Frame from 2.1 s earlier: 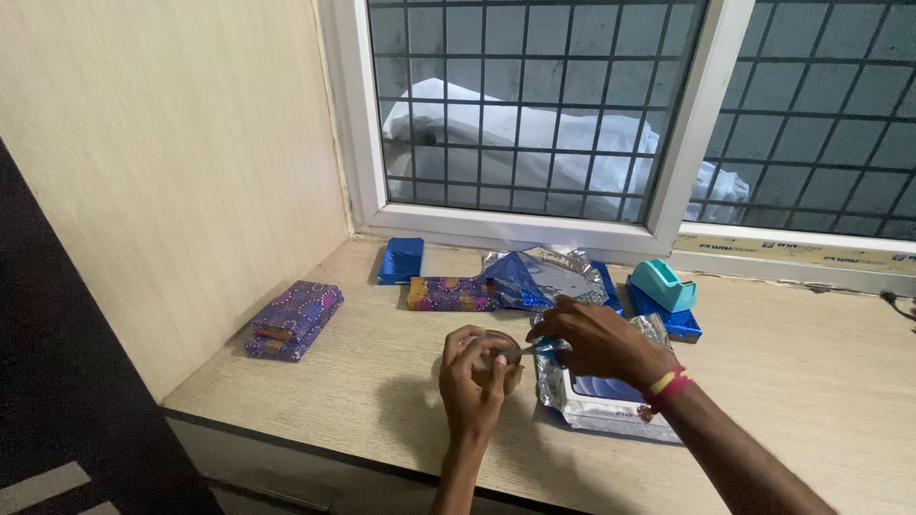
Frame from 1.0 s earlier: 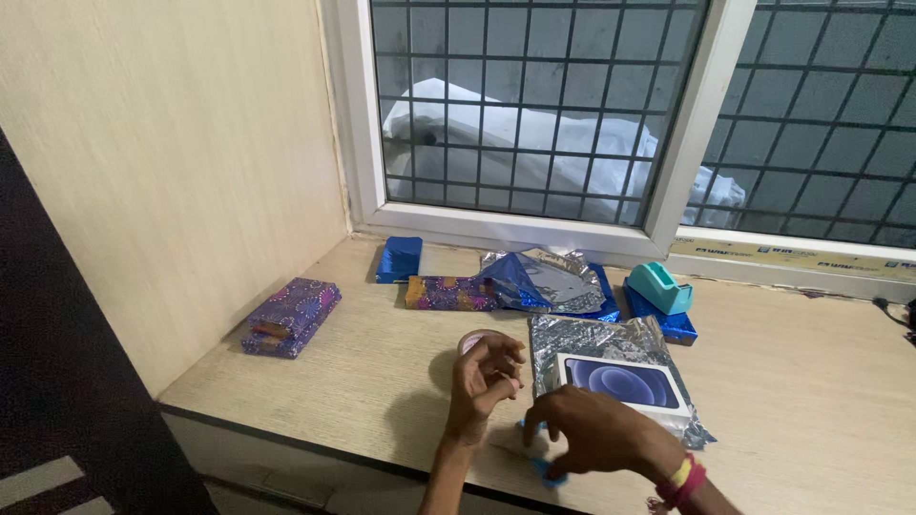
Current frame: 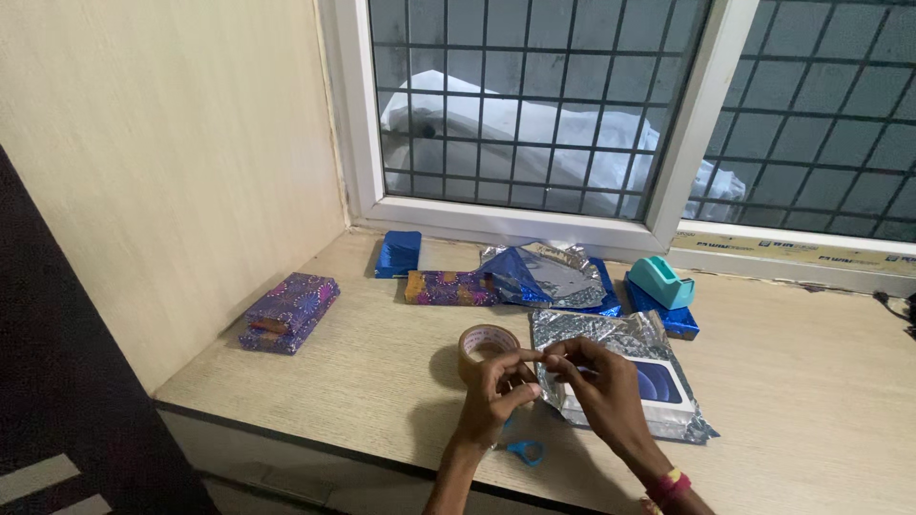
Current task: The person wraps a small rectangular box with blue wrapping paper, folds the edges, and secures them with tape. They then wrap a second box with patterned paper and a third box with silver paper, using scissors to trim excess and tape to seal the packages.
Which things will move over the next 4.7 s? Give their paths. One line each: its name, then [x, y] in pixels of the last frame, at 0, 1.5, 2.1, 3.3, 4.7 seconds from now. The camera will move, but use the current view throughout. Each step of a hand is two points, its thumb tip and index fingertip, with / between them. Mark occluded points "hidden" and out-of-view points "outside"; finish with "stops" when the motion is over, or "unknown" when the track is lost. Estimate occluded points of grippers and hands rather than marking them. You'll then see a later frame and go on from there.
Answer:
left hand: [535, 391]/[542, 362] [558, 436]/[554, 415] [587, 422]/[564, 382] [609, 428]/[599, 387] [607, 412]/[602, 397]
right hand: [554, 363]/[549, 356] [614, 428]/[613, 362] [620, 422]/[619, 372] [618, 420]/[628, 366] [677, 425]/[680, 370]

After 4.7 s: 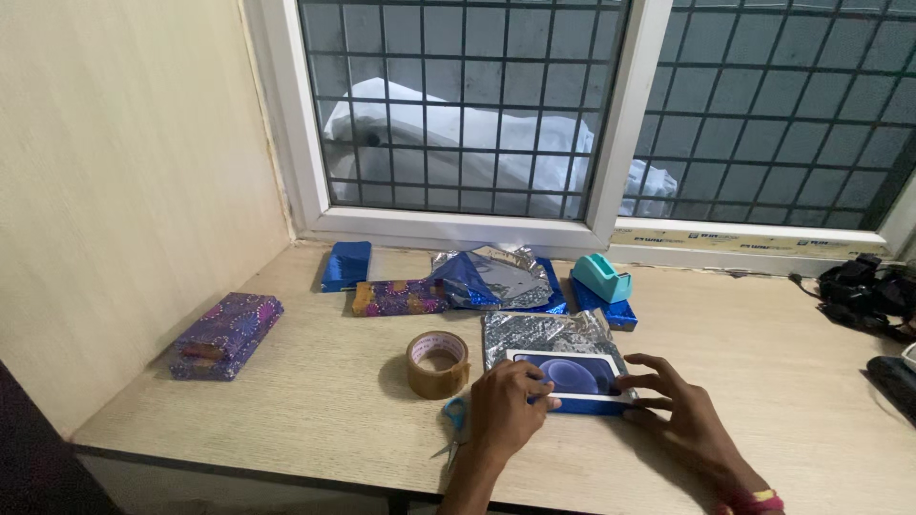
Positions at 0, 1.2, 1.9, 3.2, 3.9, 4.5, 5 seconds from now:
right hand: [622, 411]/[622, 358] [600, 430]/[611, 358] [614, 413]/[617, 351] [633, 409]/[637, 412] [625, 406]/[627, 373] [611, 425]/[613, 387] [623, 412]/[623, 392]

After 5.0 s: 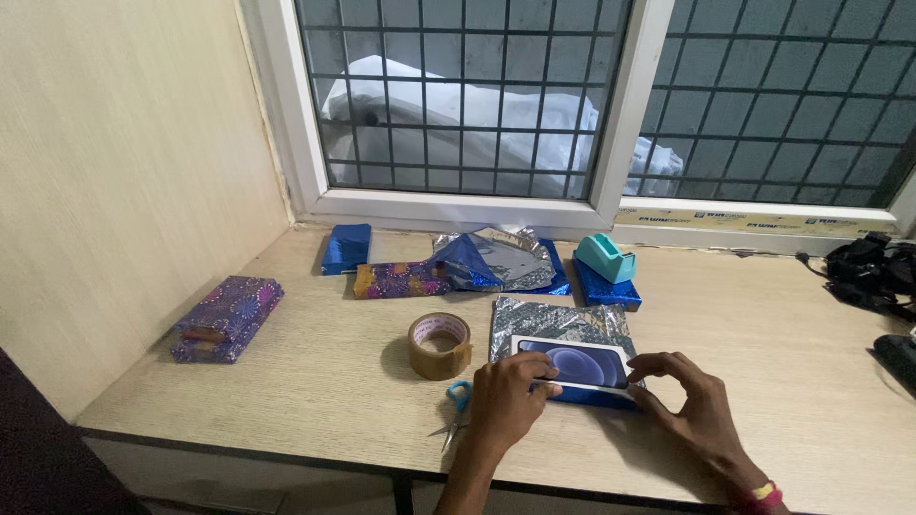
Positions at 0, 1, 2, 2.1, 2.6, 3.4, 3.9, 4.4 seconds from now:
right hand: [627, 395]/[627, 374] [617, 386]/[622, 381] [623, 396]/[630, 377] [628, 397]/[633, 379] [622, 409]/[624, 369] [618, 379]/[616, 374] [614, 378]/[620, 366] [621, 376]/[622, 368]

